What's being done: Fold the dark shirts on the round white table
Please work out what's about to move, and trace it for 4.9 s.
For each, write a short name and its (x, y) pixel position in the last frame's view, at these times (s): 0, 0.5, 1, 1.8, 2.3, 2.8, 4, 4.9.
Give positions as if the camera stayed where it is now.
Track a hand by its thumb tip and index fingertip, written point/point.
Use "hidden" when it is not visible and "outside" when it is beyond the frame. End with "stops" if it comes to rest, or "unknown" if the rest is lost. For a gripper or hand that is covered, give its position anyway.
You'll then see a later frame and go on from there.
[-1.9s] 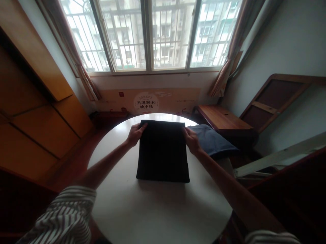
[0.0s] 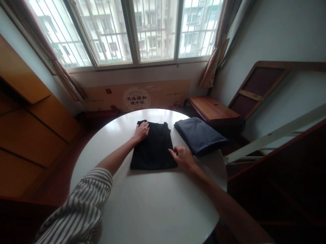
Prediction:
left hand: (149, 128)/(150, 124) (148, 129)/(149, 124) (148, 129)/(150, 124) (148, 129)/(149, 124) (148, 129)/(149, 124) (148, 129)/(150, 124) (167, 136)/(171, 130) (135, 171)/(142, 165)
right hand: (171, 149)/(175, 154) (169, 151)/(174, 155) (172, 149)/(176, 155) (163, 131)/(164, 131) (161, 129)/(164, 125) (155, 155)/(152, 145) (146, 171)/(144, 156) (175, 168)/(167, 162)

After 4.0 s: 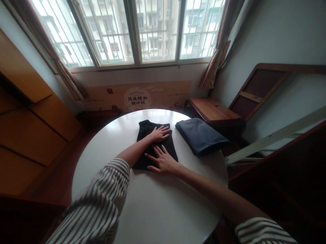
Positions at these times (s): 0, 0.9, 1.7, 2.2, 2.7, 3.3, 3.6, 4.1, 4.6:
black sleeveless shirt: (155, 145) (155, 146) (157, 173) (156, 163) (157, 160) (155, 161) (155, 162) (144, 164) (149, 169)
left hand: (169, 136)/(172, 131) (136, 170)/(144, 164) (135, 168)/(138, 165) (138, 145)/(139, 143) (141, 150)/(135, 143) (152, 157)/(155, 149) (137, 179)/(145, 165) (135, 139)/(136, 131) (145, 147)/(147, 144)
right hand: (148, 170)/(145, 155) (177, 168)/(168, 162) (176, 179)/(177, 174) (171, 156)/(170, 151) (170, 148)/(171, 145) (159, 172)/(164, 153) (169, 179)/(168, 157) (162, 159)/(159, 154) (163, 158)/(160, 151)

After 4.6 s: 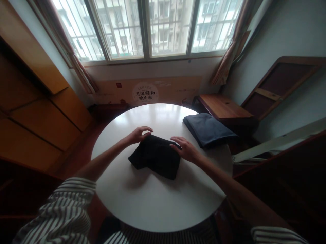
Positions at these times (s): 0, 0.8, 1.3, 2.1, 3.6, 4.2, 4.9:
black sleeveless shirt: (156, 157) (159, 155) (157, 156) (159, 163) (155, 166) (200, 125) (211, 126)
left hand: (153, 136)/(155, 135) (147, 163)/(150, 162) (149, 140)/(145, 140) (165, 196)/(173, 175) (159, 142)/(162, 140) (193, 105)/(193, 104) (224, 137)/(221, 126)
right hand: (170, 147)/(168, 141) (175, 160)/(173, 163) (170, 145)/(171, 139) (164, 146)/(170, 143) (163, 164)/(159, 155) (212, 126)/(210, 118) (214, 114)/(211, 112)

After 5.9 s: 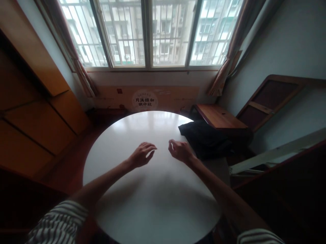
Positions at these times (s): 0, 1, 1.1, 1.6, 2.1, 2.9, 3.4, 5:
black sleeveless shirt: (205, 139) (205, 139) (205, 139) (205, 139) (205, 139) (205, 139) (206, 138) (123, 132)
left hand: (154, 153)/(159, 152) (151, 160)/(152, 143) (151, 162)/(152, 144) (152, 165)/(152, 145) (152, 165)/(152, 145) (146, 150)/(146, 153) (146, 153)/(140, 157) (141, 149)/(144, 142)
right hand: (171, 144)/(171, 146) (162, 164)/(166, 142) (161, 166)/(165, 144) unknown

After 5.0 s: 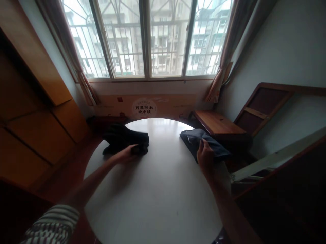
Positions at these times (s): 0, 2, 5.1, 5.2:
black sleeveless shirt: (124, 139) (107, 147) hidden hidden
blue-gray shirt: (204, 144) (134, 144) (151, 159) (150, 159)
dark navy shirt: hidden (202, 145) (140, 147) (140, 147)
left hand: (142, 156)/(144, 148) (138, 145)/(139, 137) (148, 171)/(141, 146) (147, 168)/(140, 145)
right hand: (199, 143)/(197, 140) (195, 152)/(195, 152) (159, 132)/(159, 132) (160, 133)/(160, 135)

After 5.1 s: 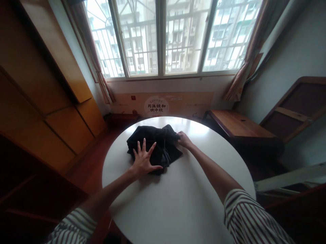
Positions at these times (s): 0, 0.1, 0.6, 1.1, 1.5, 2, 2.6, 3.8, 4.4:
dark navy shirt: (154, 144) (154, 145) (147, 142) (139, 128) stops
left hand: (160, 168)/(154, 143) (160, 166)/(153, 142) (151, 157)/(146, 140) (146, 136)/(139, 125) (150, 138)/(147, 129) (163, 158)/(166, 157) (166, 171)/(165, 150) (163, 158)/(162, 160) (141, 127)/(135, 126)
right hand: (173, 131)/(173, 130) (174, 132)/(173, 134) (158, 164)/(154, 149) (151, 140)/(147, 131) (157, 148)/(154, 145) (187, 155)/(186, 157) (176, 175)/(178, 152) (179, 160)/(179, 160) (179, 160)/(180, 163)

